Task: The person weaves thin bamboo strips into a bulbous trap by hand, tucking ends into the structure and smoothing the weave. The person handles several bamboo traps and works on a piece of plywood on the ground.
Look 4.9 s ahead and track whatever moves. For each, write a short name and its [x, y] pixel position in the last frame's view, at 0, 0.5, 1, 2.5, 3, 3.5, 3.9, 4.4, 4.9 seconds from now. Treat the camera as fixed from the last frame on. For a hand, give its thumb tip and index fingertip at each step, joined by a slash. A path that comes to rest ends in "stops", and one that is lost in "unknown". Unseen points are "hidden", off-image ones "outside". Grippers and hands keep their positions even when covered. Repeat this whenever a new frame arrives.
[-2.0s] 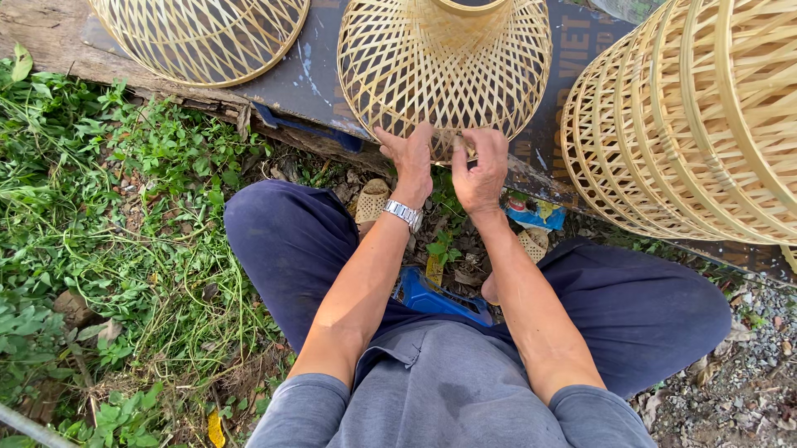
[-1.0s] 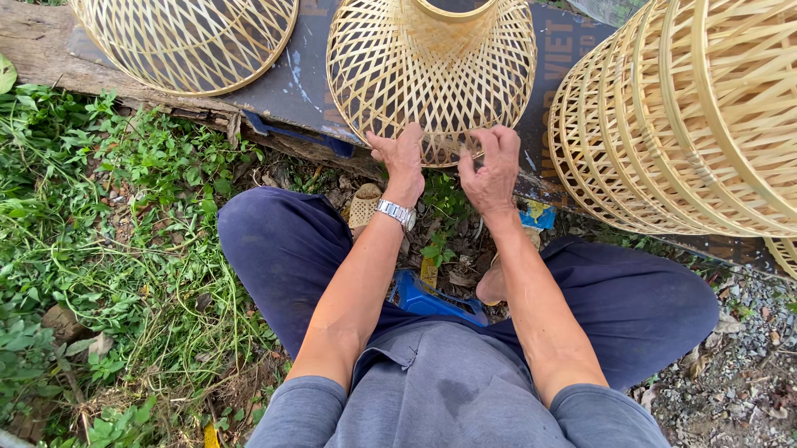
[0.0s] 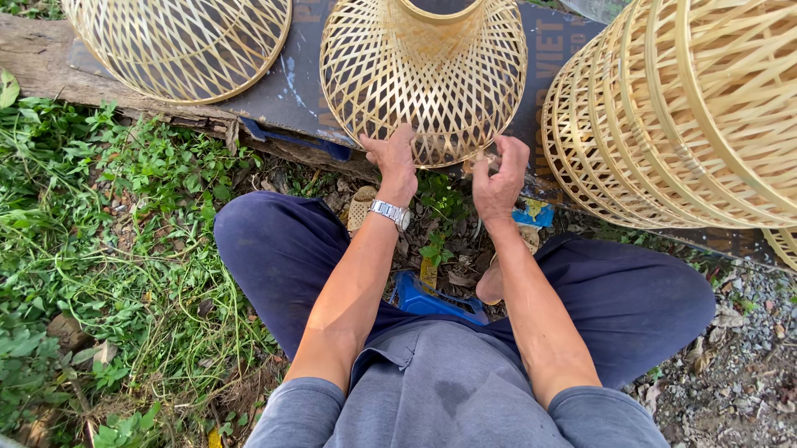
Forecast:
bulbous woven bamboo trap: [423, 75] [422, 73] [426, 77] [453, 66] [455, 72] [448, 70] stops
left hand: [414, 134]/[360, 140] [409, 130]/[359, 138] [393, 136]/[347, 126] [388, 106]/[356, 61] [437, 135]/[420, 79] [408, 119]/[356, 89] [408, 118]/[359, 97] [412, 125]/[392, 89] [445, 146]/[439, 141]
right hand: [474, 154]/[483, 140] [457, 132]/[506, 120] [466, 146]/[491, 129] [467, 135]/[470, 127] [465, 135]/[472, 128] [429, 158]/[437, 135] [427, 149]/[433, 132] [475, 145]/[477, 147] [473, 152]/[479, 138]

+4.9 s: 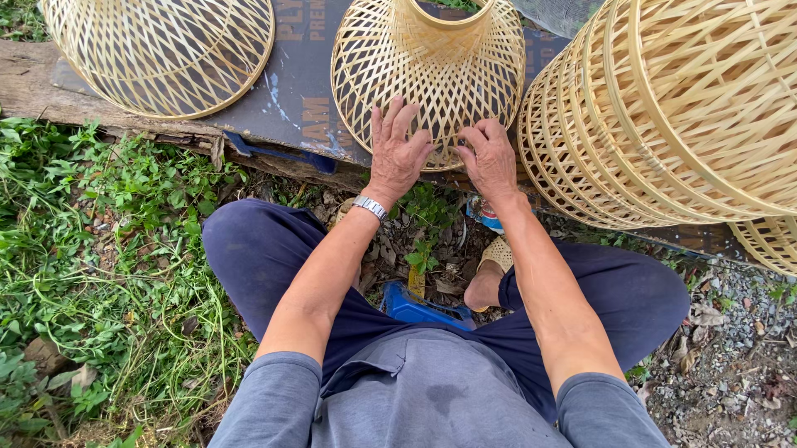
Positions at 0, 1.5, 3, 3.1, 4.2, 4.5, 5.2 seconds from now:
bulbous woven bamboo trap: [428, 77] [429, 68] [398, 69] [399, 70] [405, 65] stops
left hand: [431, 147]/[424, 141] [427, 148]/[424, 133] [387, 131]/[385, 122] [389, 131]/[386, 122] [391, 138]/[372, 118] [396, 135]/[342, 123] [395, 123]/[342, 131]
right hand: [458, 152]/[463, 138] [444, 124]/[448, 128] [396, 129]/[395, 110] [397, 130]/[395, 110] [421, 133]/[420, 145] [422, 136]/[418, 145] [424, 130]/[420, 136]

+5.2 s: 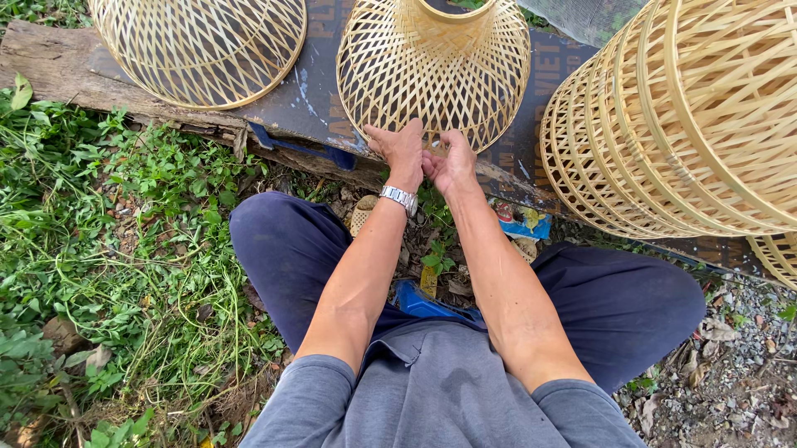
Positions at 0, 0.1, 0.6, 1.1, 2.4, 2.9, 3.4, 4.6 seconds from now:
bulbous woven bamboo trap: [433, 68] [433, 68] [428, 66] [418, 71] [409, 72] [422, 74] [419, 73] [415, 71]
left hand: [417, 124]/[363, 129] [416, 124]/[363, 129] [403, 123]/[344, 111] [373, 116]/[328, 91] [361, 109]/[324, 80] [414, 141]/[356, 107] [413, 140]/[359, 105] [393, 132]/[345, 99]
right hand: [445, 132]/[440, 138] [445, 133]/[440, 139] [482, 139]/[489, 138] [466, 127]/[495, 112] [440, 140]/[470, 124] [447, 158]/[448, 138] [453, 151]/[460, 133] [464, 138]/[486, 107]

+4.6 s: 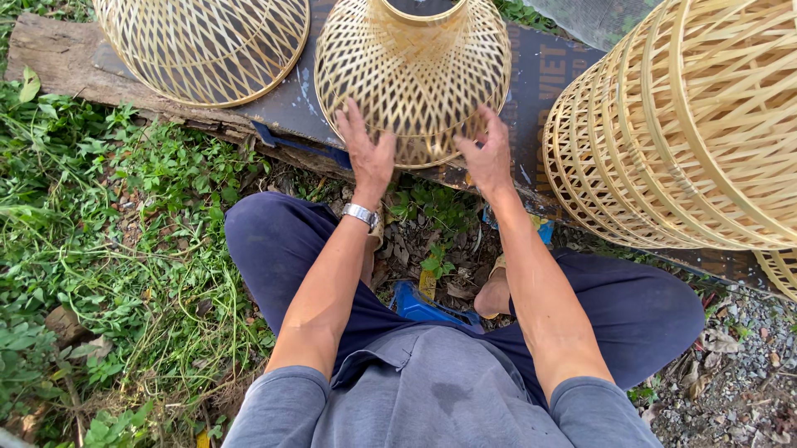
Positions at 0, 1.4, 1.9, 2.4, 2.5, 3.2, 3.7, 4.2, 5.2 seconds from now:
bulbous woven bamboo trap: [412, 72] [401, 75] [403, 75] [398, 71] [397, 70] [393, 71] [394, 61] [386, 62] [416, 85]
left hand: [390, 133]/[343, 100] [379, 139]/[334, 120] [378, 137]/[333, 118] [369, 130]/[323, 100] [368, 131]/[323, 101] [371, 129]/[316, 107] [352, 109]/[321, 87] [418, 15]/outside [439, 45]/[424, 41]
right hand: [462, 140]/[484, 109] [457, 152]/[447, 128] [450, 162]/[443, 136] [466, 139]/[460, 112] [465, 137]/[455, 116] [473, 140]/[480, 115] [444, 150]/[449, 131] [467, 142]/[476, 134] [418, 165]/[414, 145]

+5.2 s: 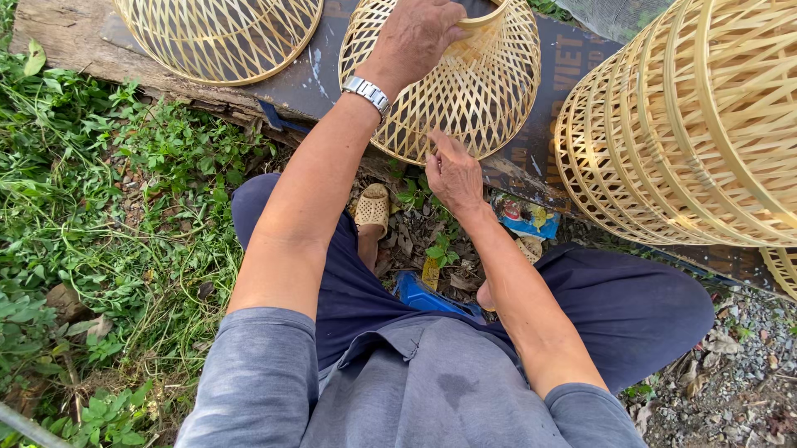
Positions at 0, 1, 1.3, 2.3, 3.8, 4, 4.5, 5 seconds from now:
left hand: [466, 32]/[451, 27] [464, 53]/[463, 2] [464, 46]/[457, 12] [447, 62]/[441, 18] [470, 48]/[459, 38] [468, 46]/[455, 38] [465, 50]/[449, 42] [462, 50]/[459, 19]
right hand: [435, 154]/[432, 134] [465, 161]/[466, 137] [464, 157]/[464, 135] [469, 162]/[469, 155] [472, 166]/[473, 151] [474, 168]/[476, 146] [465, 165]/[469, 147] [482, 172]/[488, 150]

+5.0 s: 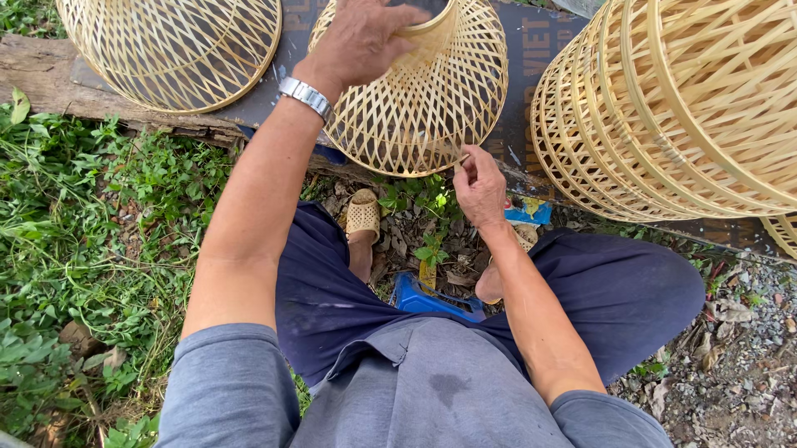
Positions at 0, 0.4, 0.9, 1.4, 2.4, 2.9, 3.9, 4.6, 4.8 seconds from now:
bulbous woven bamboo trap: [408, 80] [410, 79] [403, 66] [402, 64] [432, 33] [427, 18] [468, 103] [453, 112] [452, 115]
left hand: [420, 52]/[413, 22] [434, 38]/[416, 39] [425, 25]/[408, 13] [412, 2]/[399, 7] [339, 15]/outside [342, 70]/[319, 56] [366, 33]/[362, 17] [416, 18]/[410, 1] [419, 14]/[401, 9]
right hand: [460, 169]/[463, 147] [446, 167]/[444, 155] [452, 166]/[455, 147] [452, 149]/[454, 125] [500, 123]/[517, 109] [514, 76]/[520, 72] [541, 137]/[537, 122] [542, 180]/[530, 156] [541, 182]/[532, 157]

